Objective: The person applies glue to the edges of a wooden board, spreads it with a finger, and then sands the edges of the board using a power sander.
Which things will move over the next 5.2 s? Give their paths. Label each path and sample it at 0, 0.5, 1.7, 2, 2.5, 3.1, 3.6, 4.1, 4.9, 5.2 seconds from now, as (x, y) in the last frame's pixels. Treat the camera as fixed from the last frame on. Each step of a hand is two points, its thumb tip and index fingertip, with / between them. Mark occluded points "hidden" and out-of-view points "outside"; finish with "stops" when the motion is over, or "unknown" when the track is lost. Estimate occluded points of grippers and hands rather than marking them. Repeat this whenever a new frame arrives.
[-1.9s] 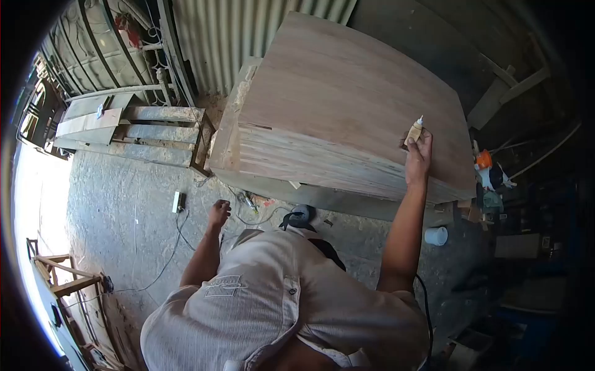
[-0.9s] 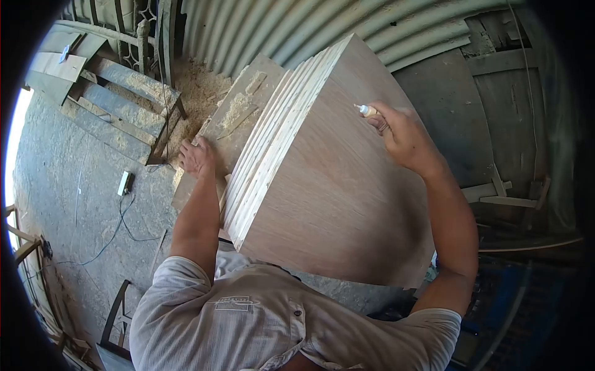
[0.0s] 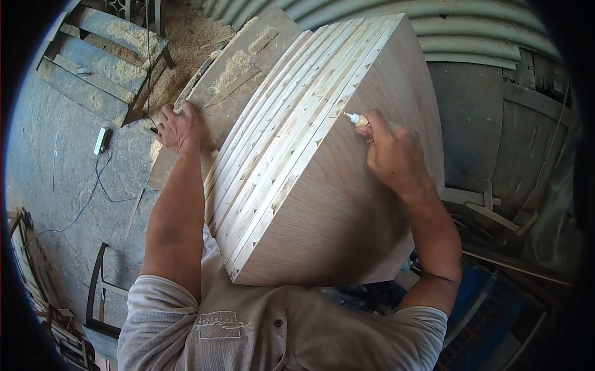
small glue bottle with white nozzle: (362, 122) (359, 121) (359, 121) (360, 121) (360, 119) (362, 116) (362, 115) (363, 112) (367, 106) (368, 104)
right hand: (365, 127)/(366, 126) (365, 130)/(367, 127) (361, 124)/(367, 126) (362, 124)/(368, 127) (363, 122)/(366, 124) (364, 120)/(369, 122) (365, 119)/(369, 122) (368, 115)/(369, 118) (372, 110)/(373, 112) (374, 109)/(374, 110)

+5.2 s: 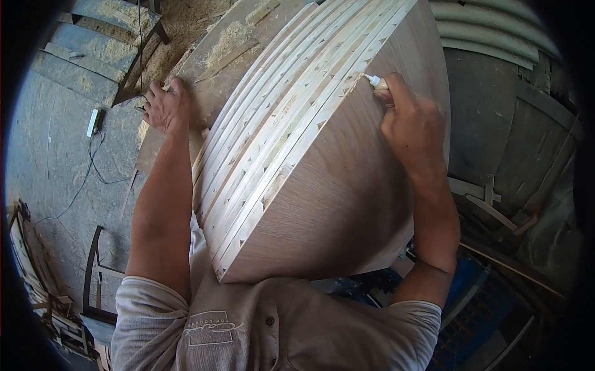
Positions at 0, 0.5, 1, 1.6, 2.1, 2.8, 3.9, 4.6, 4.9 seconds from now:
small glue bottle with white nozzle: (381, 84) (383, 83) (385, 81) (384, 83) (405, 74) (444, 100) (395, 87) (374, 106) (372, 107)
right hand: (388, 91)/(388, 91) (393, 91)/(391, 90) (395, 90)/(390, 88) (396, 91)/(392, 89) (399, 83)/(398, 80) (440, 113)/(436, 92) (394, 93)/(387, 86) (368, 114)/(374, 112) (370, 114)/(374, 113)

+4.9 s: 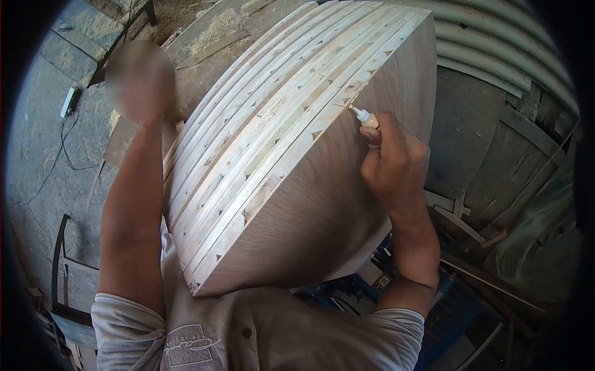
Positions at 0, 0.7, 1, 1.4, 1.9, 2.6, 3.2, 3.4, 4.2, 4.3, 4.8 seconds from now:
small glue bottle with white nozzle: (369, 121) (372, 118) (376, 116) (378, 113) (379, 108) (384, 99) (371, 124) (363, 125) (406, 120) (406, 124) hidden
right hand: (365, 127)/(371, 127) (367, 123)/(373, 125) (369, 121)/(379, 123) (370, 119)/(380, 123) (384, 118)/(382, 113) (384, 108)/(387, 107) (373, 131)/(375, 130) (361, 131)/(369, 132) (388, 126)/(392, 119) (393, 128)/(395, 121) (373, 124)/(384, 86)

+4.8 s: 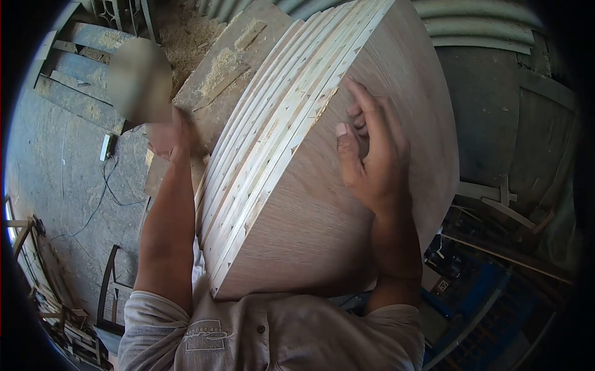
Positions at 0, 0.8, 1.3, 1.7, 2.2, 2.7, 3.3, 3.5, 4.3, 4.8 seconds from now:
right hand: (348, 126)/(348, 85) (335, 139)/(342, 93) (339, 133)/(346, 94) (342, 130)/(343, 93) (346, 128)/(348, 90) (342, 128)/(346, 87) (344, 126)/(348, 86) (343, 125)/(345, 86) (338, 134)/(337, 105) (339, 131)/(341, 98)

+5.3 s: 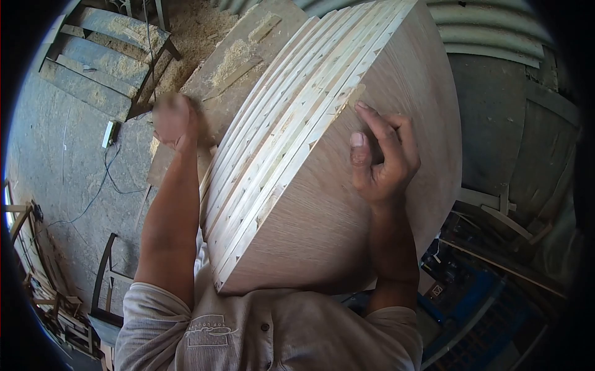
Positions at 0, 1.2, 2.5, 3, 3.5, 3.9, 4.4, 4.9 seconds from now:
right hand: (358, 132)/(361, 105) (352, 137)/(354, 110) (346, 141)/(352, 102) (350, 146)/(355, 112) (351, 140)/(355, 109) (339, 159)/(339, 126) (352, 141)/(352, 112) (352, 141)/(357, 108)

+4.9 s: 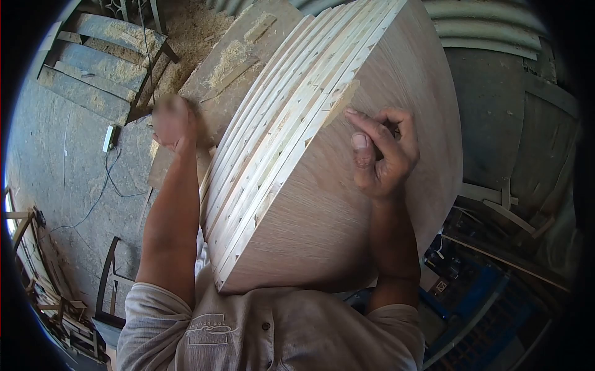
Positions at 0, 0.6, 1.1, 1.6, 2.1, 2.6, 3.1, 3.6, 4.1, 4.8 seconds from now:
right hand: (348, 137)/(352, 103) (345, 140)/(347, 109) (353, 123)/(362, 86) (350, 120)/(361, 81) (352, 135)/(358, 97) (345, 148)/(346, 111) (341, 157)/(338, 125) (359, 120)/(364, 87) (347, 142)/(348, 108) (358, 124)/(361, 91)

